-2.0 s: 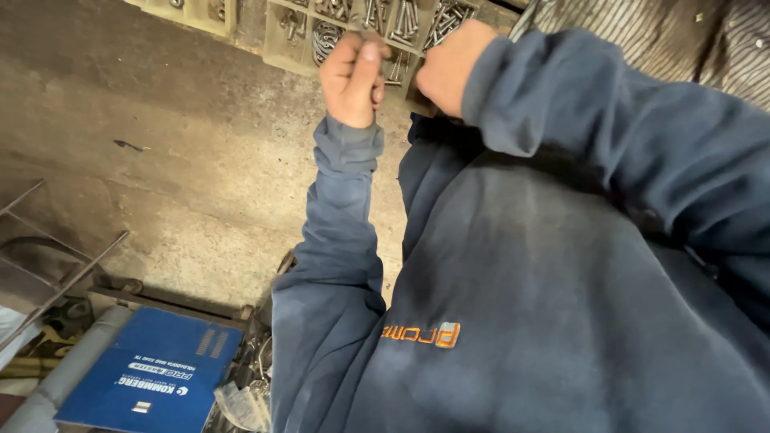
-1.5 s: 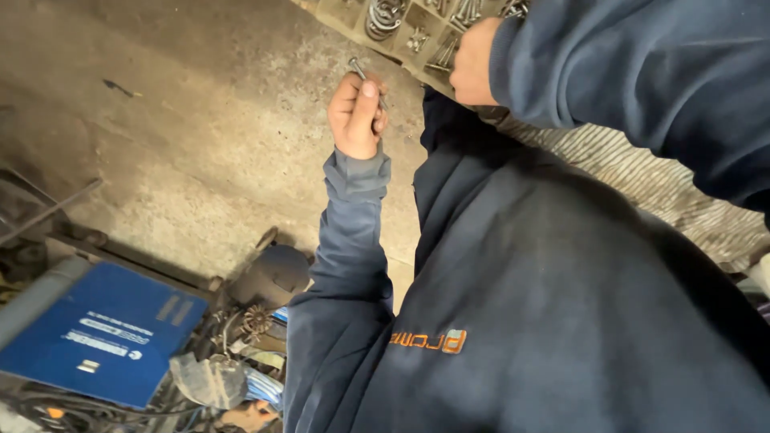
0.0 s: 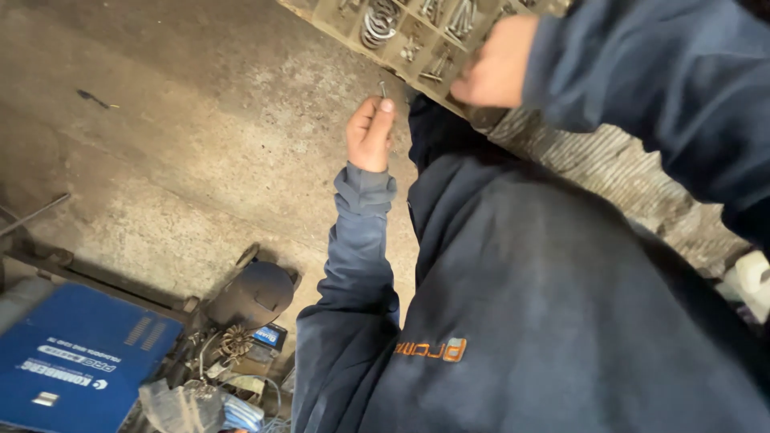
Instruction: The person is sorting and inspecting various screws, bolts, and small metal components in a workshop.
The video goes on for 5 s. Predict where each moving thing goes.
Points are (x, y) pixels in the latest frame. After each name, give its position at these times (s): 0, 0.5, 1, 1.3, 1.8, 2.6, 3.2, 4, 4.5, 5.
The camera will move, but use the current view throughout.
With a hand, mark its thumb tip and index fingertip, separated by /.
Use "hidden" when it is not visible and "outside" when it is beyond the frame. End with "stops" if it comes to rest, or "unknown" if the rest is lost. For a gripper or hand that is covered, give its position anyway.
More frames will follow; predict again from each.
thin silver screw: (383, 91) (443, 74) hidden hidden hidden hidden hidden hidden hidden hidden
left hand: (387, 101)/(391, 118) (466, 59)/(452, 72) (511, 36)/(481, 37) (515, 37)/(487, 30) (490, 50)/(489, 28) (486, 45)/outside (495, 41)/(497, 12) (489, 45)/(500, 26) (404, 150)/(392, 124) (396, 223)/(385, 217)
right hand: (481, 89)/(484, 80) (523, 44)/(527, 58) (569, 102)/(564, 115) (563, 102)/(558, 110) (546, 115)/(545, 115) (545, 114)/(546, 109) (544, 110)/(545, 105) (535, 101)/(540, 94) (547, 89)/(554, 97) (530, 156)/(532, 141)

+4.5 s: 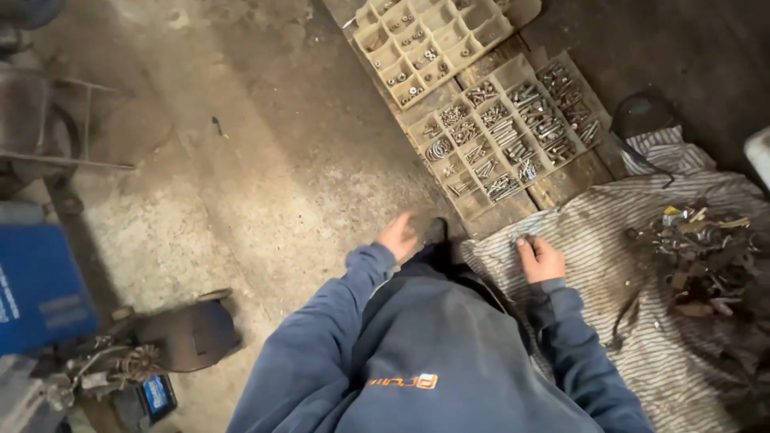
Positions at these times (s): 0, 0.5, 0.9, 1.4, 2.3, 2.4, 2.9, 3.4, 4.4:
short brass-coloured bolt: hidden hidden hidden hidden (639, 301) (570, 299) (540, 307) (542, 299) (557, 319)
left hand: (412, 239)/(414, 219) (373, 306)/(366, 301) (363, 293)/(374, 287) (498, 288)/(502, 273) (581, 307)/(589, 289) (568, 295)/(574, 287) (536, 305)/(540, 304) (541, 293)/(545, 293) (559, 312)/(552, 321)
right hand: (520, 242)/(525, 253) (495, 275)/(500, 270) (533, 323)/(537, 313) (697, 313)/(697, 309) (654, 312)/(659, 303) (648, 317)/(655, 302) (725, 295)/(746, 288) (707, 330)/(718, 321) (659, 316)/(673, 316)

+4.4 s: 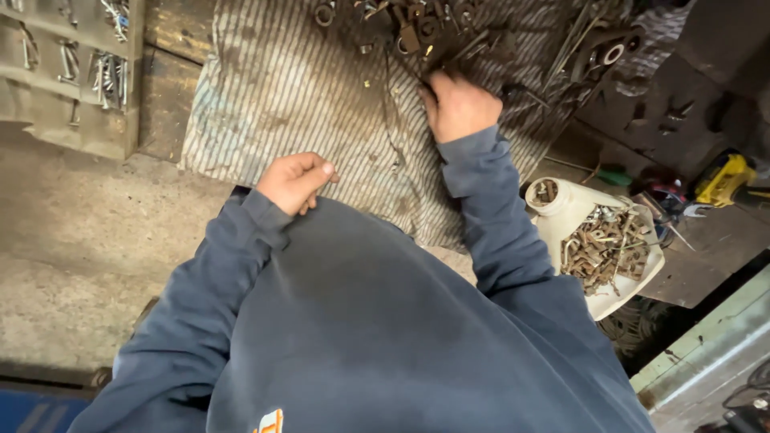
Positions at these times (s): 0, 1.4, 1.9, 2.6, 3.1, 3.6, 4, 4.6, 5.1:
short brass-coloured bolt: (333, 176) (287, 131) stops
long brass-tipped bolt: hidden (375, 206) (366, 199) (365, 195) (369, 197) (360, 196) (366, 194) stops
silver hex nut: hidden (388, 203) (382, 198) (383, 194) (388, 194) (372, 194) (382, 193) (383, 191) (386, 188)
left hand: (328, 168)/(334, 178) (369, 217)/(355, 202) (368, 205)/(352, 198) (365, 201)/(351, 194) (366, 200)/(353, 195) (361, 201)/(346, 199) (360, 199)/(347, 198) stops
right hand: (422, 94)/(434, 83) (387, 206)/(388, 195) (385, 202)/(389, 188) (390, 207)/(396, 178) (389, 196)/(383, 194) (383, 203)/(376, 184) (383, 211)/(379, 177) (383, 210)/(378, 170) (392, 193)/(377, 180)

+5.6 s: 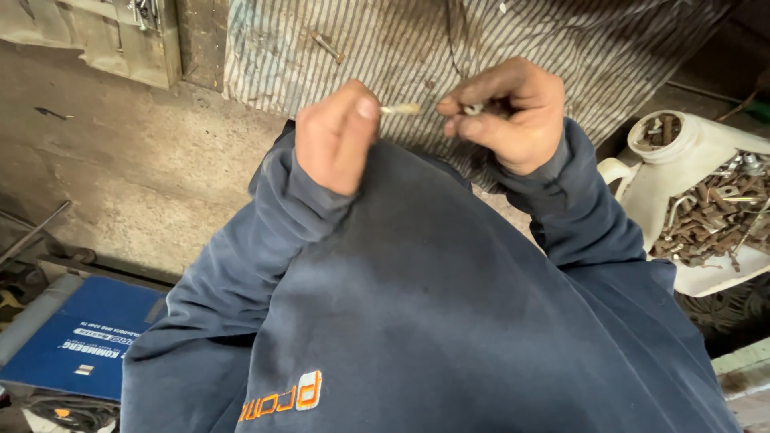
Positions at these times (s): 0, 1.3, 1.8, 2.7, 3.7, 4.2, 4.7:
short brass-coloured bolt: (326, 47) hidden hidden hidden hidden hidden outside
long brass-tipped bolt: (398, 109) (275, 125) (38, 118) outside outside outside outside
silver hex nut: (473, 108) (341, 161) hidden hidden hidden hidden hidden
left hand: (373, 102)/(371, 120) (267, 108)/(293, 124) (43, 126)/(70, 119) outside outside outside outside
right hand: (467, 121)/(476, 102) (347, 157)/(336, 133) (94, 92)/(93, 86) outside outside unknown

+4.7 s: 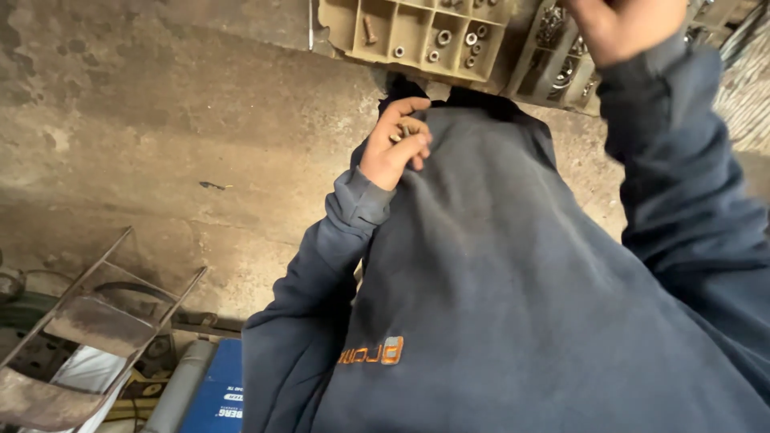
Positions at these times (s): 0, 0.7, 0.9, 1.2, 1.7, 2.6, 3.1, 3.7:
short brass-coloured bolt: (407, 130) (486, 129) (487, 129) (469, 135) (429, 133) (497, 128) (477, 149) (464, 140)
long brass-tipped bolt: (396, 137) (459, 123) (451, 128) (426, 144) (391, 148) (421, 113) (427, 135) (417, 131)
left hand: (424, 136)/(428, 109) (479, 129)/(501, 95) (470, 134)/(498, 99) (448, 144)/(474, 115) (411, 143)/(430, 126) (425, 125)/(437, 96) (422, 125)/(447, 123) (412, 136)/(434, 109)

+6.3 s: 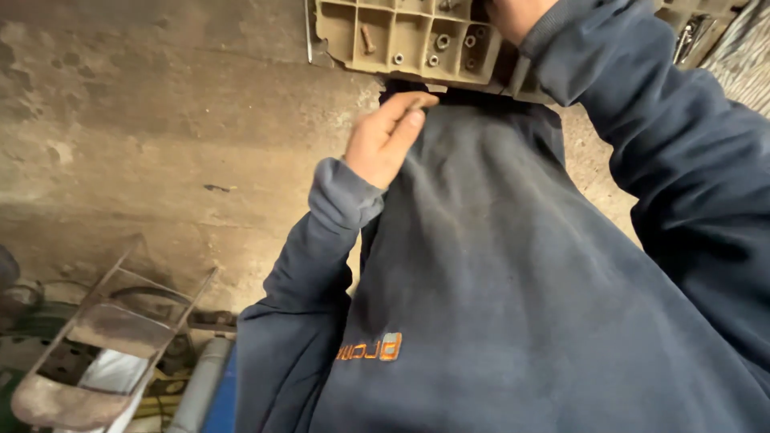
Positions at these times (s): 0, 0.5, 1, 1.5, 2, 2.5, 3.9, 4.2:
compartment tray of screws and bolts: (686, 36) (686, 36) (686, 36) (686, 36) (686, 36) (686, 36) outside outside
long brass-tipped bolt: (415, 106) (522, 159) (568, 165) (581, 167) (540, 172) (469, 176) outside outside
steel hex nut: hidden (554, 131) (583, 149) (586, 143) (553, 167) (478, 174) outside hidden
left hand: (415, 111)/(422, 94) (518, 160)/(516, 138) (574, 170)/(564, 160) (563, 178)/(568, 166) (524, 181)/(522, 175) (459, 184)/(455, 176) (400, 7)/outside outside

